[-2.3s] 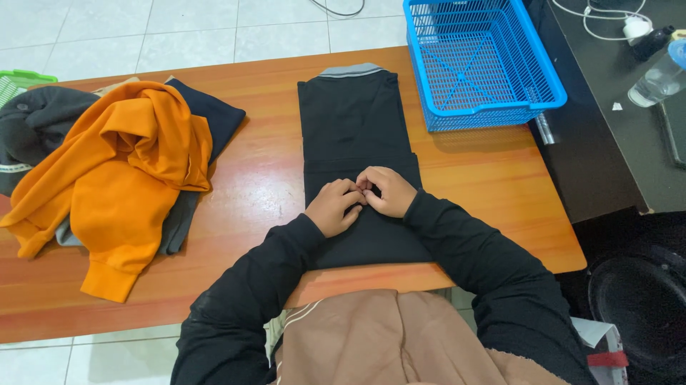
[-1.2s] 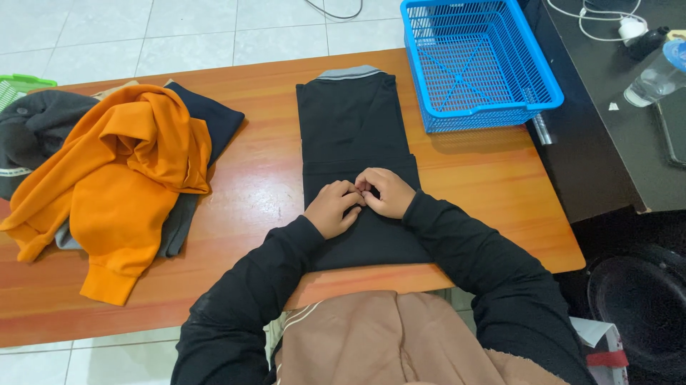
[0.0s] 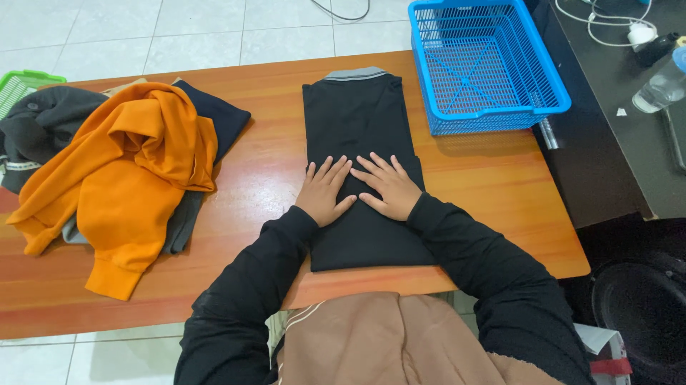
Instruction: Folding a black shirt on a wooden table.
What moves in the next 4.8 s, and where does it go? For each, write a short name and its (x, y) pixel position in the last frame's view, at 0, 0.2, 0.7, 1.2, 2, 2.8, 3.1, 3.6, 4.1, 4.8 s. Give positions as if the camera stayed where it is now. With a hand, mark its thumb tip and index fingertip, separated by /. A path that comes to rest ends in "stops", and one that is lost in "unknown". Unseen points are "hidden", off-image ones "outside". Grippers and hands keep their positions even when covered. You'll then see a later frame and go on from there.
black polo shirt with gray collar: (363, 165) (363, 165) (363, 165) (363, 165) (363, 165) (358, 163) (355, 177) (365, 187) (363, 185) (357, 193)
left hand: (353, 198)/(347, 162) (353, 199)/(348, 163) (353, 198)/(347, 162) (353, 199)/(348, 162) (310, 181)/(331, 173) (316, 273)/(317, 257) (310, 273)/(309, 267) (299, 151)/(305, 162) (301, 157)/(293, 157) (363, 214)/(356, 178)
right hand: (361, 198)/(353, 171) (362, 198)/(353, 171) (361, 198)/(353, 171) (361, 198)/(353, 171) (406, 174)/(394, 172) (420, 267)/(418, 244) (436, 259)/(432, 247) (399, 131)/(394, 125) (390, 138)/(392, 122) (359, 208)/(361, 171)

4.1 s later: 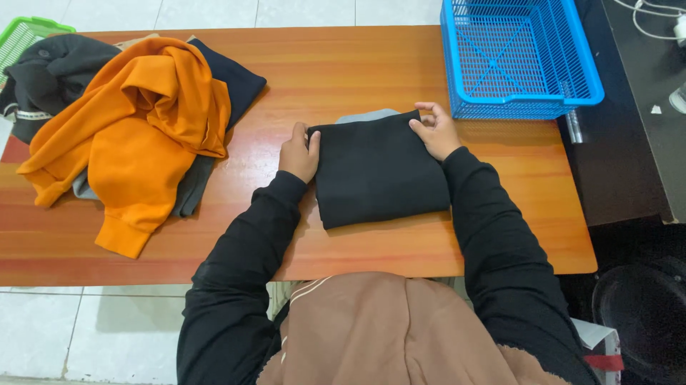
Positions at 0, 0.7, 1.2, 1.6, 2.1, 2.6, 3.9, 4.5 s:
black polo shirt with gray collar: (378, 170) (374, 179) (385, 224) (392, 235) (379, 199) (376, 191) stops
left hand: (317, 135)/(309, 134) (377, 201)/(373, 163) (366, 255)/(376, 216) (366, 243)/(372, 208) (376, 185)/(371, 150) (359, 170)/(360, 146) stops
right hand: (411, 123)/(415, 106) (373, 194)/(379, 156) (397, 260)/(402, 212) (413, 263)/(419, 213) (371, 178)/(385, 143) (377, 170)/(382, 141) stops

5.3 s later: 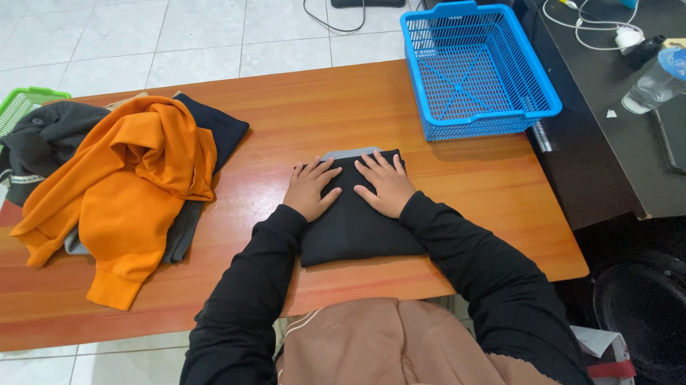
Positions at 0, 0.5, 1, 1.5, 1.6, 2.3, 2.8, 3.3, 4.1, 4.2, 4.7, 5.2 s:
left hand: (339, 191)/(338, 169) (339, 189)/(340, 169) (347, 196)/(346, 190) (347, 198)/(343, 194) (349, 199)/(346, 193) (356, 210)/(354, 195) (357, 223)/(356, 203) (358, 220)/(357, 201) (358, 219)/(359, 202) (358, 219)/(360, 201) (357, 218)/(354, 209) (358, 218)/(352, 214)
right hand: (357, 190)/(358, 163) (357, 191)/(356, 162) (354, 203)/(353, 187) (355, 201)/(352, 191) (355, 201)/(354, 190) (361, 196)/(360, 185) (363, 197)/(364, 187) (365, 197)/(365, 187) (367, 197)/(367, 189) (367, 196)/(367, 188) stops

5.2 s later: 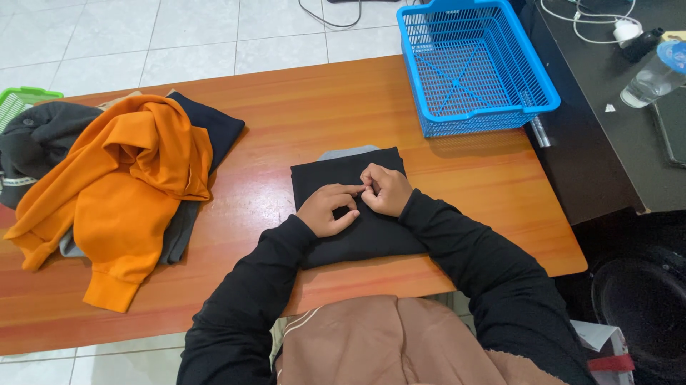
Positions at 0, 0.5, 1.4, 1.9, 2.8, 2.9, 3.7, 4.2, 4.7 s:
left hand: (356, 215)/(349, 211) (357, 212)/(350, 210) (359, 213)/(362, 189) (362, 216)/(367, 181) (361, 217)/(372, 188) (362, 217)/(373, 188) stops
right hand: (367, 189)/(369, 182) (367, 186)/(372, 181) (368, 178)/(375, 176) (374, 173)/(385, 173) (370, 177)/(378, 175) stops

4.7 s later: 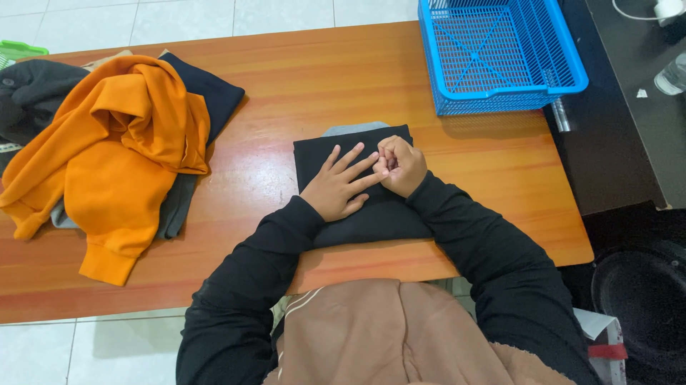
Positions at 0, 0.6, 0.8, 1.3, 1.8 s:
left hand: (365, 198)/(385, 173) (366, 199)/(382, 172) (367, 199)/(384, 174) (354, 174)/(349, 142) (328, 156)/(323, 130)
right hand: (380, 154)/(388, 154) (378, 153)/(386, 151) (379, 155)/(386, 153) (370, 152)/(363, 129) (384, 143)/(394, 118)

